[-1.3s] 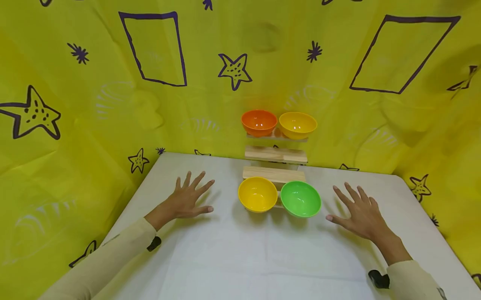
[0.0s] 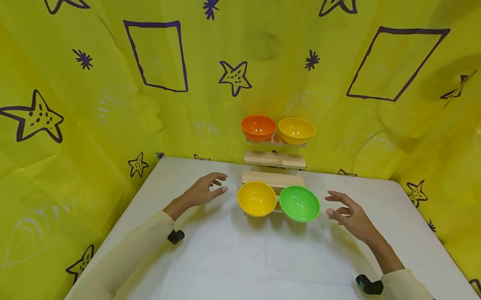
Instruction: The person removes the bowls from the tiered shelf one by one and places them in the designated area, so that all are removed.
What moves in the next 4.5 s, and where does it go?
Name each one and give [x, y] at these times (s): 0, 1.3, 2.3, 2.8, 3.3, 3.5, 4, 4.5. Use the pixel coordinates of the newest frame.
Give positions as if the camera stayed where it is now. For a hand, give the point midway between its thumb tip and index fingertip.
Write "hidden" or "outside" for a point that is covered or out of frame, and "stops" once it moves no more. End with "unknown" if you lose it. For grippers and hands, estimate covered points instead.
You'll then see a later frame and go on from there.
left hand: [230, 184] [247, 176] stops
right hand: [331, 202] [319, 206] [317, 207] [315, 206] [311, 207] stops

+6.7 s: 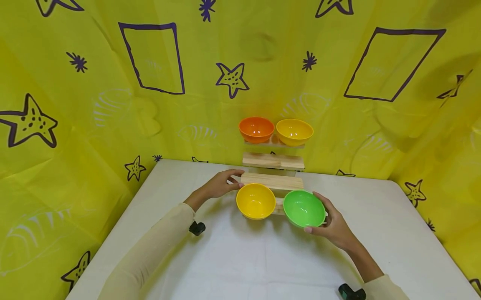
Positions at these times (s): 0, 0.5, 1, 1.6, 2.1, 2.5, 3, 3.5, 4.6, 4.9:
green plastic bowl: [304, 209] [305, 212] [304, 217] [301, 221] [296, 227] [292, 234] [284, 242] [277, 249] [255, 257] [249, 257]
right hand: [314, 211] [315, 215] [314, 219] [311, 223] [306, 228] [302, 234] [295, 241] [287, 247] [264, 255] [258, 254]

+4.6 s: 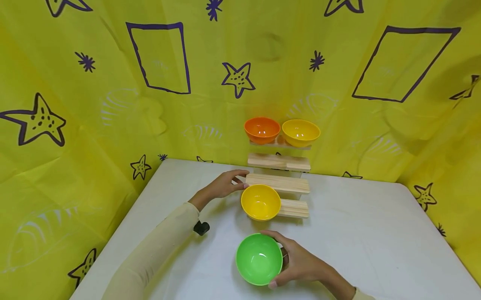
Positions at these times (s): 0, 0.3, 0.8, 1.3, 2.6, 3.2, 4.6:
green plastic bowl: [259, 259] [254, 258] [247, 255] [239, 254] [227, 247] stops
right hand: [269, 257] [263, 256] [257, 253] [247, 250] [235, 245] [243, 244] [288, 215]

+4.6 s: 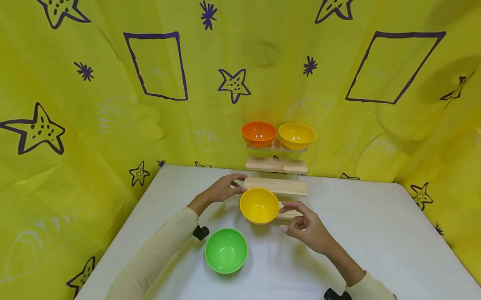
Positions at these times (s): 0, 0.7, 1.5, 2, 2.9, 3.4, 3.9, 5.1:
right hand: [285, 217] [283, 206] [276, 207] [272, 206] [268, 206] stops

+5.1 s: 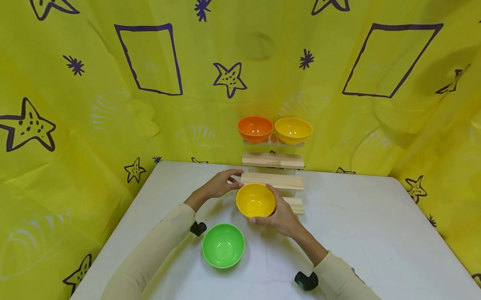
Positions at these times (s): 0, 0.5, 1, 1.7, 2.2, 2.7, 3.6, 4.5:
yellow plastic bowl: [256, 201] [256, 201] [259, 205] [268, 210] [271, 211] [271, 214] [272, 227] [270, 243]
right hand: [262, 201] [262, 203] [266, 205] [274, 209] [277, 212] [278, 214] [279, 227] [278, 241]

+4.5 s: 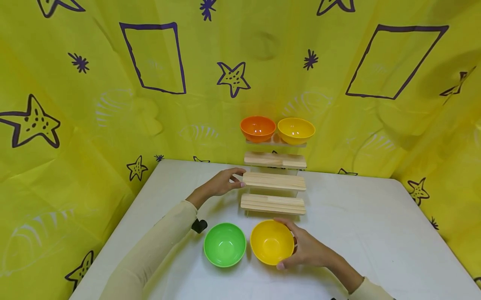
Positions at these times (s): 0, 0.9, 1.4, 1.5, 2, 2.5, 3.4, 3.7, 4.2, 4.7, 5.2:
right hand: [280, 241] [276, 244] [277, 245] [277, 246] [277, 246] [278, 244] [302, 201] [311, 184] [319, 164] [323, 139] [316, 129]

